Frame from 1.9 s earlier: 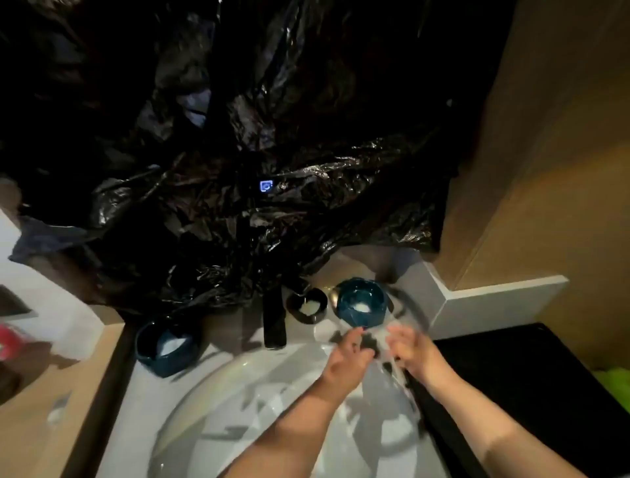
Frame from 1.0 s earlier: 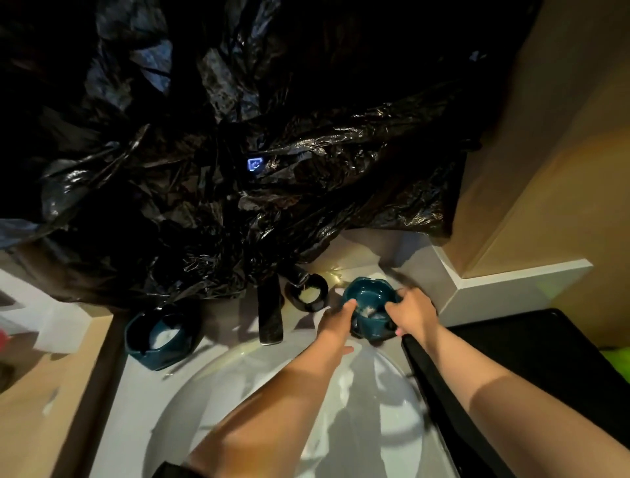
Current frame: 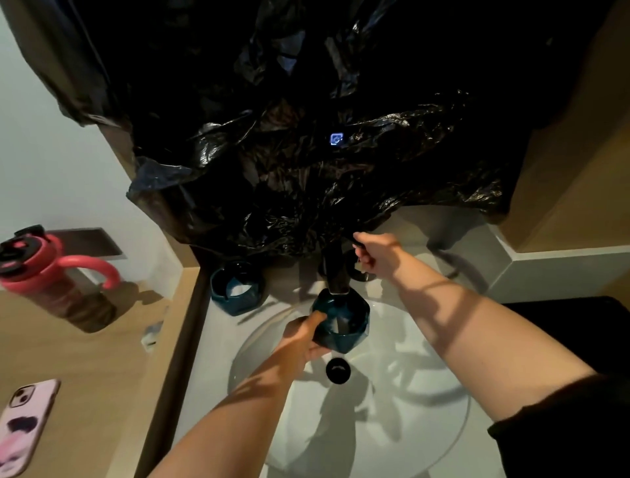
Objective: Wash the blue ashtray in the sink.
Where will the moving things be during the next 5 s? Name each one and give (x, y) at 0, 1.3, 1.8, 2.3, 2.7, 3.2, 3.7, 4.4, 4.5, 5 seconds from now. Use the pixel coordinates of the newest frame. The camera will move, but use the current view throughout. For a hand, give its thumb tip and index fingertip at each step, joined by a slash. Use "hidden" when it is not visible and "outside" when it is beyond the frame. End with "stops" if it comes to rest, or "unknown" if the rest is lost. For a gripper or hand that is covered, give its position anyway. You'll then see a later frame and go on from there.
blue faceted ceramic ashtray: (341, 319) (342, 335) (338, 340) (335, 336) (333, 335) (337, 339) (340, 331) (340, 333) (340, 333) (342, 326)
left hand: (325, 314)/(330, 318) (327, 317)/(329, 326) (324, 327)/(333, 327) (327, 335)/(327, 328) (318, 329)/(316, 322) (326, 332)/(320, 324) (336, 323)/(327, 305) (333, 331)/(331, 316) stops
right hand: (354, 237)/(357, 248) (363, 311)/(352, 322) (349, 315)/(351, 323) (348, 325)/(353, 308) (346, 328)/(346, 308) (352, 330)/(354, 311) (359, 319)/(355, 313) (358, 316)/(353, 305) (361, 316)/(356, 310) (360, 322)/(359, 323)

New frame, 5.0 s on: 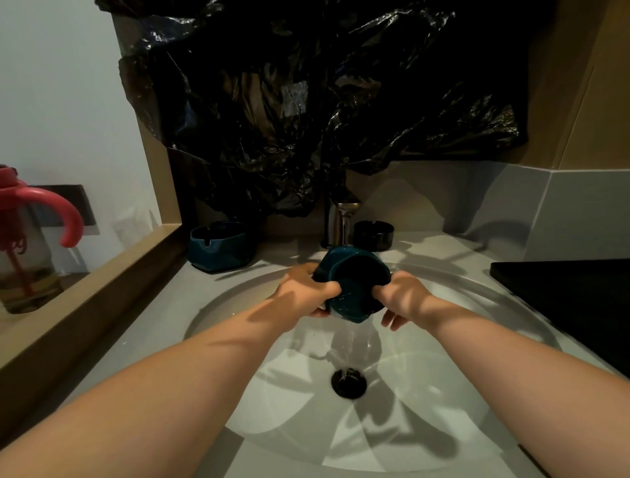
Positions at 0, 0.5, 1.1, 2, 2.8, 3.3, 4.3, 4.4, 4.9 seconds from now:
blue faceted ceramic ashtray: (352, 283) (358, 281) (349, 296) (344, 287) (332, 303) (355, 300) (343, 290) (344, 293) (352, 293)
left hand: (339, 285)/(334, 270) (352, 281)/(338, 266) (329, 285)/(327, 290) (320, 258)/(321, 267) (314, 298)/(317, 301) (329, 275)/(326, 290) (343, 291)/(331, 271) (346, 296)/(334, 266) (345, 296)/(327, 264)
right hand: (375, 289)/(373, 296) (376, 288)/(370, 292) (367, 275)/(375, 301) (363, 282)/(357, 298) (336, 300)/(336, 302) (365, 275)/(363, 284) (352, 301)/(354, 259) (355, 308)/(351, 257) (362, 305)/(362, 270)

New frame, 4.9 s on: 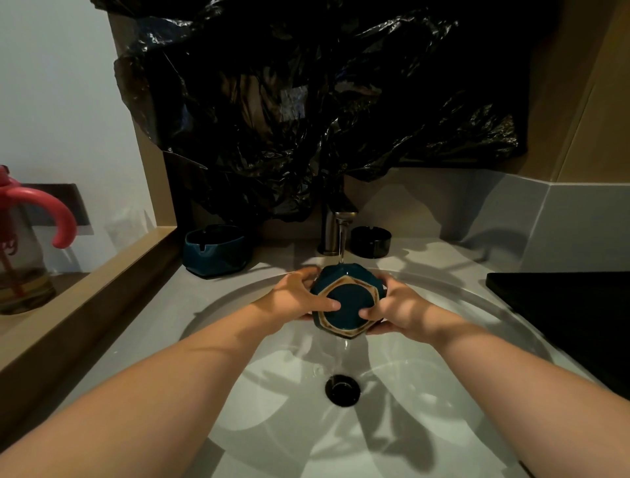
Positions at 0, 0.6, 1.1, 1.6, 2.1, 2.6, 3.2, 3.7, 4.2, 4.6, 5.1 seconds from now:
blue faceted ceramic ashtray: (348, 301) (344, 307) (351, 299) (346, 303) (366, 296) (339, 306) (332, 308) (345, 307) (339, 328) (336, 303) (344, 324)
left hand: (340, 305)/(324, 270) (343, 309)/(337, 276) (342, 304)/(334, 283) (327, 273)/(334, 291) (336, 288)/(347, 284) (324, 285)/(324, 296) (316, 292)/(323, 311) (327, 279)/(326, 292) (317, 329)/(333, 302) (305, 323)/(322, 297) (319, 321)/(340, 291)
right hand: (357, 314)/(359, 278) (354, 319)/(352, 279) (357, 312)/(358, 286) (355, 282)/(353, 301) (378, 299)/(373, 300) (350, 286)/(349, 304) (354, 321)/(343, 296) (357, 315)/(357, 300) (353, 323)/(354, 311) (345, 316)/(353, 293) (349, 309)/(351, 302)

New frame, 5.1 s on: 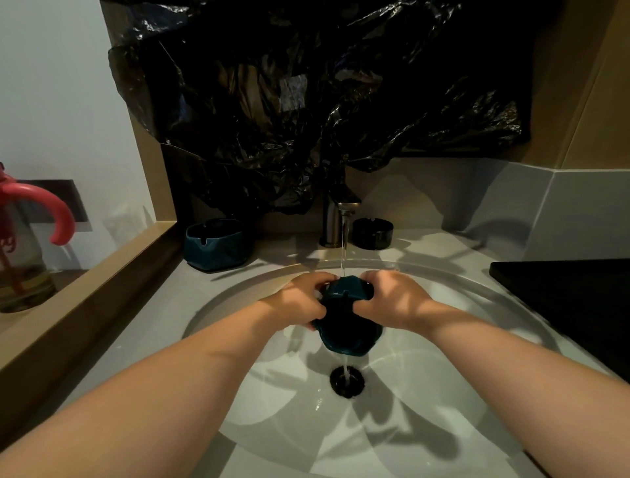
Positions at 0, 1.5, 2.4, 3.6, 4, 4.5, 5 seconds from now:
blue faceted ceramic ashtray: (348, 315) (341, 287) (348, 301) (353, 298) (337, 299) (344, 291) (344, 290)
left hand: (322, 313)/(343, 282) (322, 263)/(321, 264) (333, 287)/(334, 292) (321, 267)/(326, 314) (326, 277)/(330, 292) (334, 274)/(335, 281) (331, 269)/(334, 276)
right hand: (352, 301)/(354, 293) (358, 281)/(350, 279) (362, 279)/(355, 291) (355, 279)/(354, 283) (346, 306)/(345, 305) (337, 335)/(333, 320) (351, 320)/(345, 321)

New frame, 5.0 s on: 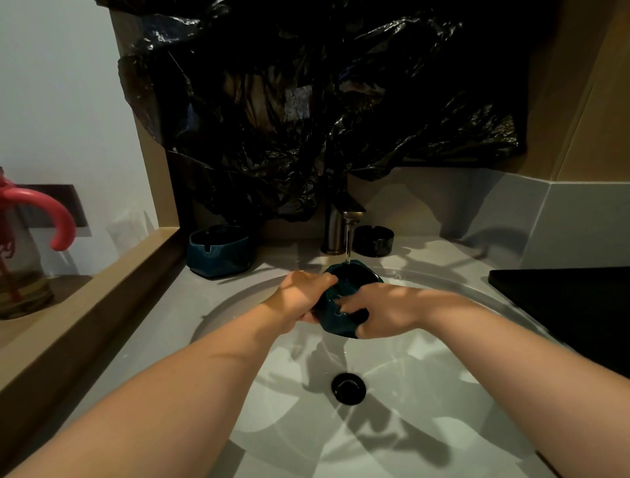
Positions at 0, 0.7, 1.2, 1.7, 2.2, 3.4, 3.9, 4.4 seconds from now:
blue faceted ceramic ashtray: (348, 298) (346, 292) (347, 305) (356, 288) (356, 301) (386, 310) (403, 329) (381, 318)
left hand: (334, 276)/(337, 283) (334, 272)/(333, 266) (329, 270)/(335, 292) (338, 264)/(345, 287) (346, 287)/(340, 299) (372, 323)/(379, 286) (397, 342)/(384, 301) (373, 304)/(365, 317)
right hand: (355, 327)/(349, 328) (365, 321)/(364, 327) (350, 303)/(346, 301) (386, 274)/(369, 272) (365, 278)/(360, 291) (425, 345)/(403, 267) (425, 341)/(418, 282) (406, 304)/(405, 310)

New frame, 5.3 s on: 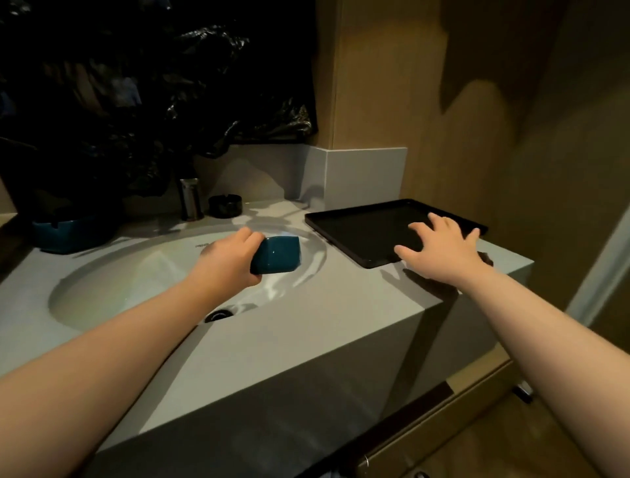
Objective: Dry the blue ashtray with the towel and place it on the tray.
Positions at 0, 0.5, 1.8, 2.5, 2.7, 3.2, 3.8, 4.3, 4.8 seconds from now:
blue faceted ceramic ashtray: (274, 254) (261, 254) (218, 253) (218, 262) (218, 258) (202, 250) (209, 244) (202, 238) (207, 237)
brown towel: (482, 261) (380, 270) (259, 246) (232, 241) (215, 237) (216, 237) (218, 224) (210, 218) (224, 215)
left hand: (260, 269)/(260, 240) (253, 272)/(245, 242) (218, 271)/(209, 220) (215, 273)/(211, 239) (214, 271)/(211, 238) (207, 260)/(191, 229) (210, 261)/(195, 226) (212, 256)/(194, 222) (213, 253)/(193, 225)
right hand: (397, 246)/(410, 223) (373, 279)/(371, 265) (236, 251)/(230, 234) (225, 252)/(210, 242) (213, 243)/(193, 232) (223, 239)/(197, 232) (225, 220)/(211, 209) (215, 220)/(208, 207) (234, 210)/(226, 201)

